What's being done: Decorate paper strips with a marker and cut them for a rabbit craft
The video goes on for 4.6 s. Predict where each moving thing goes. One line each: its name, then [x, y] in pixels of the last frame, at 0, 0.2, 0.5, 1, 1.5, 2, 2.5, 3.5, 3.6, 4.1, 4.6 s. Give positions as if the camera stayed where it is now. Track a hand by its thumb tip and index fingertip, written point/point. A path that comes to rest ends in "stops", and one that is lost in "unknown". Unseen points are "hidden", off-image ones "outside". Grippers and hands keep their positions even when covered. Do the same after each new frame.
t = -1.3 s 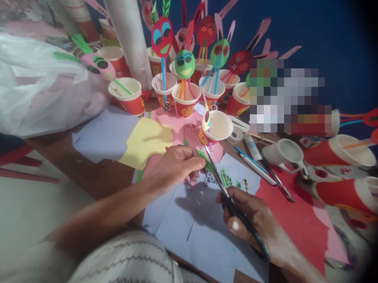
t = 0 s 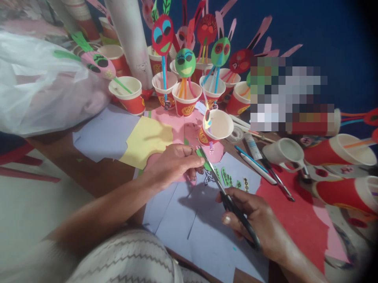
black-handled scissors: [226, 199] [225, 198] [225, 199] [229, 198] [232, 196] [263, 185] [255, 186] [242, 198] [240, 197] [238, 202] [240, 202]
small green paper strip: [203, 160] [203, 160] [203, 159] [207, 164] [207, 164] [222, 188] [225, 196] [207, 160] [205, 158] [210, 164] [205, 158]
left hand: [205, 162]/[203, 168] [204, 162]/[201, 168] [204, 161]/[203, 167] [207, 165]/[205, 171] [208, 167]/[203, 173] [223, 191]/[211, 196] [223, 198]/[217, 207] [205, 152]/[205, 167] [203, 151]/[205, 166] [207, 155]/[206, 170] [202, 149]/[202, 164]
right hand: [215, 219]/[219, 209] [214, 219]/[219, 210] [215, 218]/[220, 212] [225, 220]/[219, 206] [230, 222]/[222, 202] [233, 198]/[242, 180] [230, 199]/[236, 182] [247, 235]/[232, 204] [246, 230]/[230, 201] [234, 230]/[223, 202] [248, 227]/[228, 208]

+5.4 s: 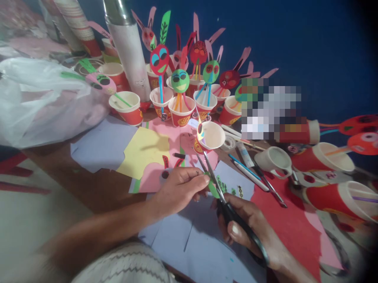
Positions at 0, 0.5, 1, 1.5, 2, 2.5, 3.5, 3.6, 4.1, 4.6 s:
black-handled scissors: [224, 204] [224, 204] [223, 204] [224, 204] [247, 193] [242, 190] [247, 189] [246, 189] [245, 189] [226, 204]
small green paper strip: [213, 188] [212, 189] [213, 189] [213, 189] [215, 192] [220, 203] [220, 196] [219, 197] [217, 199] [208, 217]
left hand: [211, 178]/[208, 194] [210, 179]/[208, 195] [211, 179]/[208, 195] [212, 179]/[209, 195] [213, 183]/[211, 201] [216, 200]/[206, 213] [217, 193]/[213, 201] [216, 191]/[214, 197] [176, 198]/[167, 217] [201, 212]/[206, 213]
right hand: [226, 226]/[216, 215] [224, 224]/[214, 215] [223, 226]/[213, 217] [222, 225]/[214, 214] [239, 216]/[230, 195] [221, 209]/[227, 191] [224, 201]/[231, 186] [224, 202]/[231, 186] [225, 204]/[230, 189] [221, 223]/[217, 200]

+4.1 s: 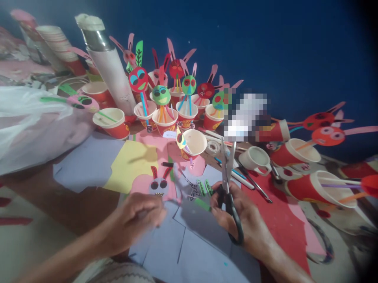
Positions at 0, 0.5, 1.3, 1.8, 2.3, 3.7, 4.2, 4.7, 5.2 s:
black-handled scissors: [227, 191] [212, 208] [210, 206] [213, 207] [229, 189] [226, 193] [219, 198] [219, 193] [244, 181]
small green paper strip: [202, 204] [195, 224] [198, 227] [200, 229] [201, 210] [209, 219] [201, 201] [201, 202] [195, 199]
left hand: [163, 208]/[155, 229] [187, 220]/[194, 219] [195, 224]/[199, 229] [191, 234]/[197, 242] [205, 211]/[199, 215] [207, 229]/[201, 231] [200, 210]/[195, 213] [201, 210]/[197, 215] [193, 205]/[190, 210]
right hand: [209, 208]/[214, 193] [208, 227]/[203, 205] [212, 231]/[202, 208] [209, 229]/[202, 204] [208, 207]/[214, 191] [209, 210]/[215, 192] [201, 216]/[208, 197] [203, 216]/[208, 196] [221, 196]/[226, 184]

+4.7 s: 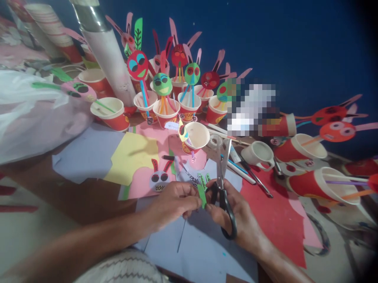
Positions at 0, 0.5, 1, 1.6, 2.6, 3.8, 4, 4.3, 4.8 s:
black-handled scissors: [221, 187] [248, 176] [230, 184] [222, 190] stops
small green paper strip: [202, 196] [196, 192] [195, 197] [200, 208] [202, 208] stops
left hand: [202, 203]/[197, 208] [194, 198]/[190, 203] [194, 203]/[188, 207] [196, 215]/[192, 217] [199, 213]/[193, 218] [195, 216]/[194, 217] [194, 215]/[194, 217] [197, 215]/[194, 218] [193, 218]/[193, 220]
right hand: [204, 210]/[209, 190] [223, 191]/[229, 179] [210, 197]/[218, 182] [204, 205]/[209, 189] [206, 207]/[209, 190] [205, 202]/[210, 188] stops

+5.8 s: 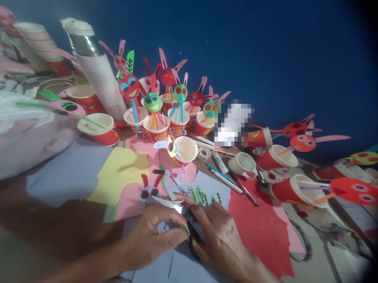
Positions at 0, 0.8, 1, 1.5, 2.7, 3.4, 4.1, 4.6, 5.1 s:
black-handled scissors: [185, 212] [177, 190] [168, 185] [172, 195] [172, 195] [174, 198] [177, 199] [168, 212] [170, 204]
small green paper strip: [185, 230] [167, 192] [159, 184] [166, 187] [167, 186] [170, 189] [170, 198] [166, 205] [151, 209]
left hand: [186, 231]/[188, 237] [169, 192]/[172, 199] [165, 185]/[165, 190] [170, 189]/[172, 196] [172, 190]/[171, 200] [174, 191]/[170, 201] [174, 199]/[177, 202] [167, 207]/[154, 219] [154, 210]/[152, 220]
right hand: [194, 231]/[187, 209] [206, 214]/[196, 208] [202, 215]/[198, 212] [233, 134]/[249, 132] [223, 139]/[234, 146] [209, 178]/[219, 187] [208, 176]/[213, 182] [221, 160]/[223, 161] [212, 157]/[220, 144]

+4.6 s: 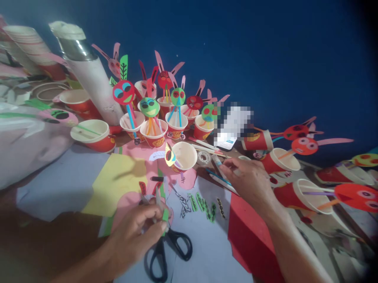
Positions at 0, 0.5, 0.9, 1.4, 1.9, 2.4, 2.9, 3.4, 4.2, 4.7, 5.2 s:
black-handled scissors: [165, 233] [168, 224] stops
small green paper strip: [165, 218] [148, 222] [140, 227] [151, 189] [153, 187] [154, 187] [152, 193] [197, 264] [184, 229] [178, 215] [176, 210]
left hand: [166, 221]/[152, 234] [153, 224]/[150, 234] [140, 230]/[146, 239] [156, 189]/[161, 209] [157, 188]/[162, 204] [158, 188]/[157, 204] [159, 197]/[154, 209] [201, 282]/[192, 270] [192, 228]/[188, 239] [185, 212]/[182, 213] [178, 206]/[173, 201]
right hand: [221, 166]/[224, 167] [212, 162]/[220, 149] [206, 157]/[217, 146] [202, 154]/[214, 147] [202, 154]/[214, 147] [203, 167]/[214, 158] [202, 168]/[211, 160] [206, 167]/[212, 159] [215, 161]/[219, 154] [255, 191]/[247, 178] [183, 206]/[186, 210]

